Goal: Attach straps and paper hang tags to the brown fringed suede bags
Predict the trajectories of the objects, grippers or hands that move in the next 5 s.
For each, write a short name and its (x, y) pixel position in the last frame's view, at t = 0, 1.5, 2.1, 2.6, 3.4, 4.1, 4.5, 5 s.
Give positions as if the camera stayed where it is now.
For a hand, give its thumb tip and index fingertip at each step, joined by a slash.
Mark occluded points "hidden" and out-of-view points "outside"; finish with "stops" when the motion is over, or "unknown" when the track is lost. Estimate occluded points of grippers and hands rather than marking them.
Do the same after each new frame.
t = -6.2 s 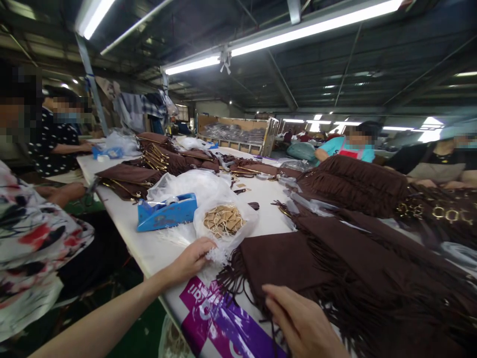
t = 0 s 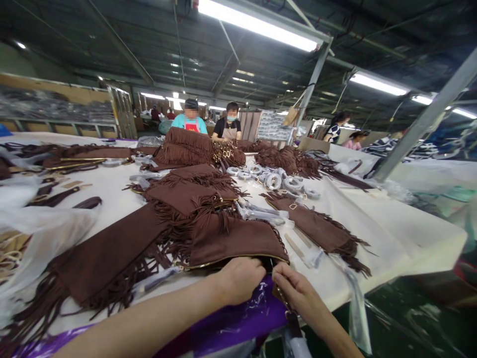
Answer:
brown fringed suede bag: (235, 242) (232, 239) (230, 238) (223, 239) (219, 232) stops
coiled plastic-wrapped strap: hidden hidden (312, 335) (263, 268) (276, 275) (275, 280) stops
left hand: (256, 277)/(262, 279) (260, 251)/(266, 246) (262, 250)/(266, 252) (244, 214)/(245, 218) (260, 232)/(259, 231) (258, 227)/(257, 226) (263, 231)/(264, 226) (263, 231)/(263, 227)
right hand: (273, 271)/(277, 285) (271, 251)/(273, 261) (270, 249)/(268, 258) (265, 220)/(253, 214) (274, 213)/(268, 220) (267, 224)/(267, 233) (265, 227)/(264, 236) (264, 229)/(262, 237)

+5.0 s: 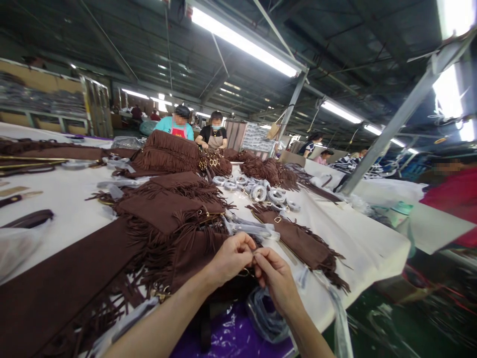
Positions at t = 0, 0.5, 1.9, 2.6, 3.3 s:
brown fringed suede bag: (203, 259) (204, 260) (233, 287) (218, 269) (166, 231)
coiled plastic-wrapped strap: (268, 313) (269, 313) (234, 291) hidden hidden
left hand: (256, 256)/(255, 250) (251, 259)/(253, 251) (232, 266)/(233, 274) (218, 275)/(224, 281) (169, 335)/outside
right hand: (256, 253)/(253, 261) (254, 255)/(252, 265) (237, 299)/(236, 297) (232, 275)/(218, 267) outside

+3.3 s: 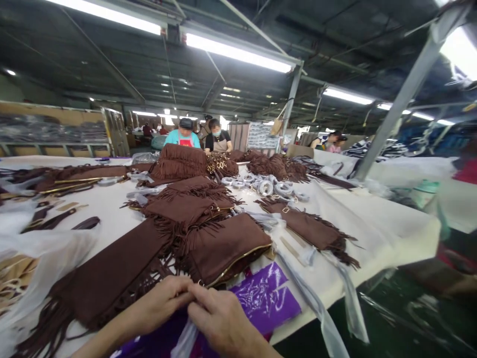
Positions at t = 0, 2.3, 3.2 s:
brown fringed suede bag: (183, 206) (206, 257) (218, 201)
left hand: (196, 294)/(188, 309) (214, 272)/(220, 271) (175, 200)/(183, 195)

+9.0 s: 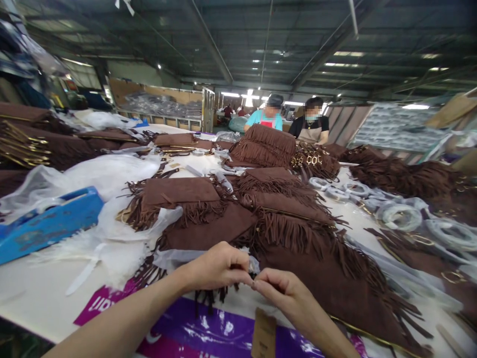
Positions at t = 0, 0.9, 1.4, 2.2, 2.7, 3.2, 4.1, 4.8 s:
brown fringed suede bag: (328, 283) (329, 286) (331, 286) (321, 290) (318, 289) (304, 284) (308, 282) (311, 284)
brown paper hang tag: (264, 335) (274, 329) (274, 330) (269, 331) (268, 338) (266, 339) (260, 327) (261, 322)
left hand: (254, 280)/(244, 282) (245, 268)/(254, 269) (248, 280)/(245, 276) (235, 274)/(240, 278) (237, 280)/(235, 284) (225, 284)/(234, 302) (239, 273)/(241, 289) (238, 289)/(244, 289)
right hand: (254, 281)/(261, 299) (265, 274)/(265, 286) (264, 275)/(262, 286) (253, 272)/(255, 282) (246, 275)/(251, 290) (246, 285)/(244, 294) (253, 287)/(247, 282) (253, 282)/(253, 294)

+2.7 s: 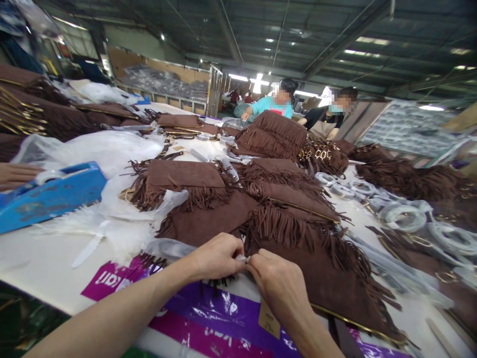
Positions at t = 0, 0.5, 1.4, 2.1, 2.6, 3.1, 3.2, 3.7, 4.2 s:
brown fringed suede bag: (324, 278) (311, 273) (313, 270) stops
brown paper hang tag: (270, 318) (268, 320) (264, 309) (266, 304) (268, 303) (269, 308) (269, 308) (269, 311) (270, 315)
left hand: (242, 265)/(240, 268) (231, 268)/(239, 284) (244, 258)/(246, 273) (243, 273)/(248, 273) (241, 272)/(248, 274) (240, 273)/(248, 275) (240, 273)/(248, 275) (242, 273)/(248, 275) (243, 270)/(245, 275)
right hand: (251, 260)/(255, 275) (251, 270)/(247, 277) (258, 272)/(252, 267) (258, 267)/(258, 279) (262, 264)/(262, 273) (264, 274)/(266, 285) (264, 275)/(266, 286) (262, 273)/(263, 285) (260, 275)/(261, 286)

